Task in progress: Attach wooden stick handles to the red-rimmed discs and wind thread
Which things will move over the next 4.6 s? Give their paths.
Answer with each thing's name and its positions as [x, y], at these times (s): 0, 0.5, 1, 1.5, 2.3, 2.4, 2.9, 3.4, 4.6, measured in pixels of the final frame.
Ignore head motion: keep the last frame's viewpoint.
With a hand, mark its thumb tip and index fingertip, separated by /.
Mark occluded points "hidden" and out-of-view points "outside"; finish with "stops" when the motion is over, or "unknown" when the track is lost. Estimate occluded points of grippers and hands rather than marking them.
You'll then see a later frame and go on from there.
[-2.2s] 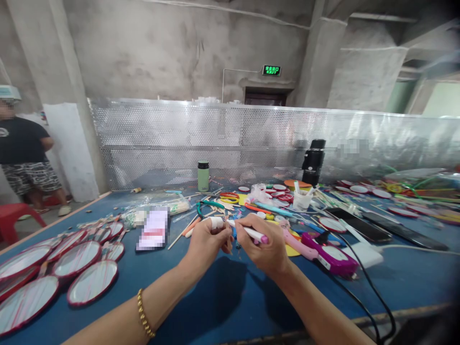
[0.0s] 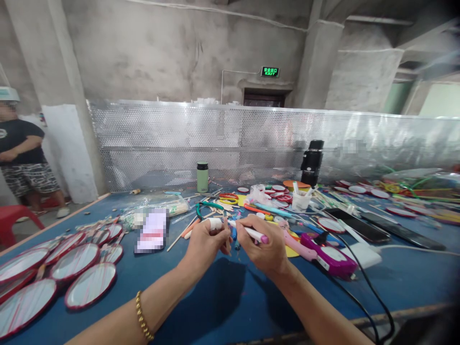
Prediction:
white marker with pink end: [249, 231] [249, 231] [249, 232] [248, 233] [254, 233] [259, 228] [261, 229] [256, 273] [261, 296]
flat wooden stick: [226, 229] [226, 229] [226, 229] [226, 230] [227, 232] [227, 232] [221, 237] [219, 275] [221, 285]
left hand: [237, 230]/[230, 240] [236, 230]/[231, 239] [238, 230]/[231, 239] [237, 230]/[232, 239] [235, 232]/[232, 240] [234, 233]/[231, 241] [228, 235]/[225, 243] [227, 278]/[225, 291] [233, 284]/[230, 294]
right hand: [240, 225]/[237, 231] [241, 224]/[238, 230] [241, 226]/[237, 232] [238, 227]/[237, 232] [244, 225]/[241, 229] [248, 221]/[245, 225] [250, 220]/[246, 224] [246, 270]/[239, 259] [245, 285]/[237, 283]

